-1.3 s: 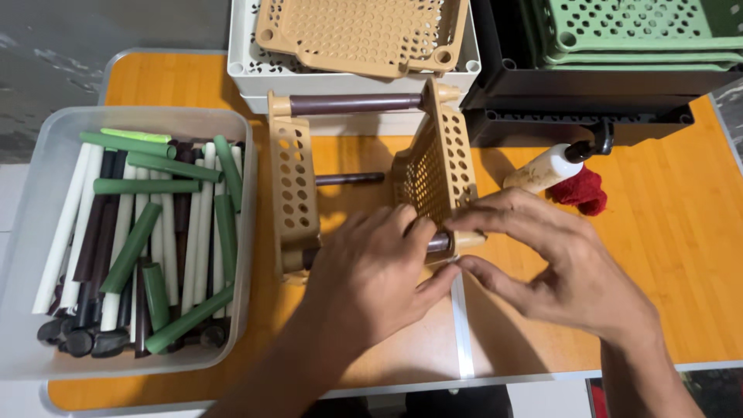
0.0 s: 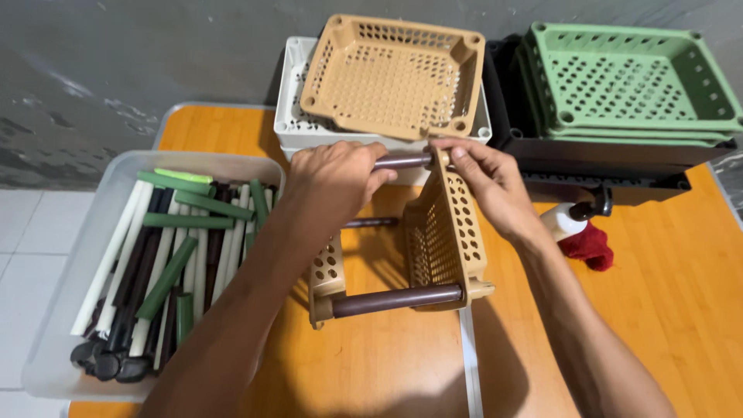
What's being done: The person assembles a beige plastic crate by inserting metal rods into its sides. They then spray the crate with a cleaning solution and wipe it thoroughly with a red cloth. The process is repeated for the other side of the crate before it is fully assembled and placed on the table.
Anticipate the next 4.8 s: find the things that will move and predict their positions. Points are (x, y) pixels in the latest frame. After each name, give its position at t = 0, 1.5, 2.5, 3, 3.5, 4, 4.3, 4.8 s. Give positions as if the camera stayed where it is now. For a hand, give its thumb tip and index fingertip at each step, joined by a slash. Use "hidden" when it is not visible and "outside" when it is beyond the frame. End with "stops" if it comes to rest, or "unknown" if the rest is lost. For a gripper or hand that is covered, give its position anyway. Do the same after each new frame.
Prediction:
beige two-tier plastic crate with brown rods: (397, 232) (410, 260) (434, 182) (431, 197) (454, 278) (448, 282) (447, 290) (448, 274)
left hand: (396, 177)/(384, 151) (335, 199)/(334, 206) (249, 189)/(288, 190) (223, 183)/(254, 170) (360, 204)/(357, 162) (388, 220)/(358, 190) (381, 217)/(366, 190) (383, 212)/(358, 188)
right hand: (455, 150)/(434, 146) (485, 158)/(457, 156) (476, 234)/(443, 223) (567, 200)/(532, 196) (572, 221)/(546, 221) (556, 235)/(533, 230) (478, 219)/(498, 166) (437, 194)/(431, 172)

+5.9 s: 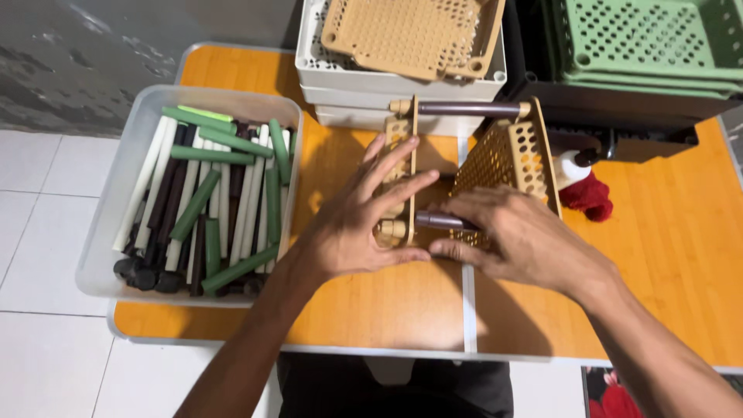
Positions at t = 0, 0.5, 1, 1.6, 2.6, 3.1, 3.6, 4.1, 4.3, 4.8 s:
beige two-tier plastic crate with brown rods: (464, 176) (461, 183) (458, 182) (450, 175) (447, 183) (454, 171) (452, 182) (468, 102) (471, 80) (484, 98)
left hand: (422, 266)/(435, 175) (425, 260)/(428, 172) (421, 271)/(370, 165) (420, 254)/(365, 159) (424, 129)/(364, 86) (424, 139)/(387, 78) (437, 143)/(370, 76) (342, 72)/(349, 14) (315, 61)/(339, 50) (314, 94)/(345, 103)
right hand: (437, 254)/(435, 219) (443, 247)/(436, 223) (443, 258)/(433, 228) (440, 248)/(429, 226) (463, 122)/(468, 79) (466, 101)/(462, 80) (524, 87)/(517, 63) (628, 31)/(597, 18) (635, 35)/(614, 16) (701, 23)/outside

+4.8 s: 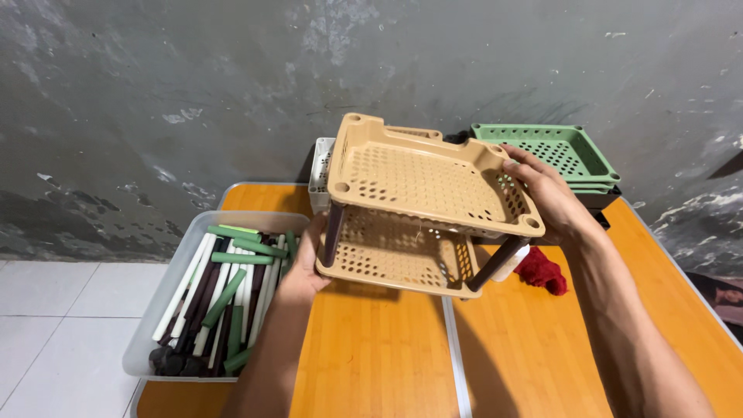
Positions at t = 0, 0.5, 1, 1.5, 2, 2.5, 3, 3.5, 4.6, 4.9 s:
beige two-tier plastic crate with brown rods: (424, 207) (415, 235) (407, 268) (404, 270) (402, 268) (404, 264) (388, 286) (394, 266) stops
left hand: (325, 211)/(344, 216) (317, 189)/(337, 192) (342, 249)/(344, 235) (342, 253)/(339, 236) (371, 271)/(362, 285) (384, 281)/(389, 282) (364, 230)/(368, 244) (368, 196)/(366, 197) (339, 214)/(341, 228) (325, 235)/(330, 249)
right hand: (509, 166)/(499, 150) (487, 191)/(482, 169) (464, 234)/(463, 216) (460, 240)/(459, 217) (462, 240)/(462, 214) (471, 252)/(466, 229) (461, 213)/(459, 206) (445, 216)/(450, 211) (446, 217)/(427, 230) (464, 233)/(459, 237)

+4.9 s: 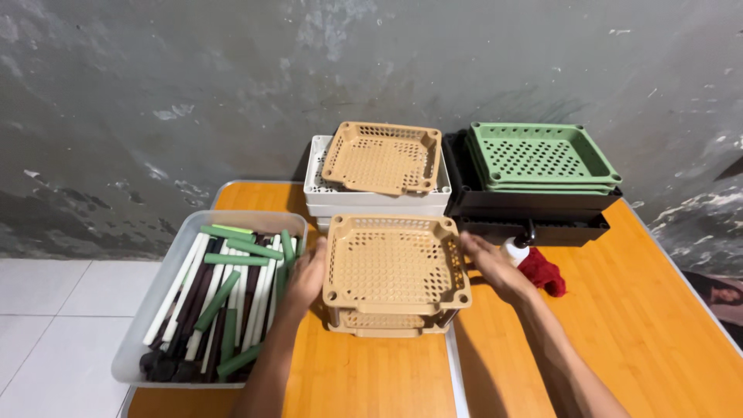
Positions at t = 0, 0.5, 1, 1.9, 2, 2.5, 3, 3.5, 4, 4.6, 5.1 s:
beige two-tier plastic crate with brown rods: (395, 272) (399, 263) (396, 256) stops
dark brown rod: hidden hidden hidden hidden hidden hidden hidden (185, 292) (193, 296) (198, 278) (277, 244)
left hand: (323, 234)/(328, 249) (332, 236)/(334, 249) (335, 237)/(338, 253) (328, 238)/(328, 236) (328, 241)/(330, 236) (317, 256)/(322, 250) (208, 282)/(216, 279) (186, 312)/(174, 310) (204, 313)/(189, 307) (175, 289)/(171, 284) (268, 222)/(276, 217)
right hand: (466, 234)/(460, 237) (459, 231)/(458, 229) (458, 231)/(457, 230) (464, 235)/(461, 231) (468, 237)/(467, 230) (469, 240)/(467, 232) (315, 226)/(312, 223) (212, 283)/(210, 282) (202, 289)/(207, 289) (217, 264)/(219, 269) (269, 263)/(271, 258)

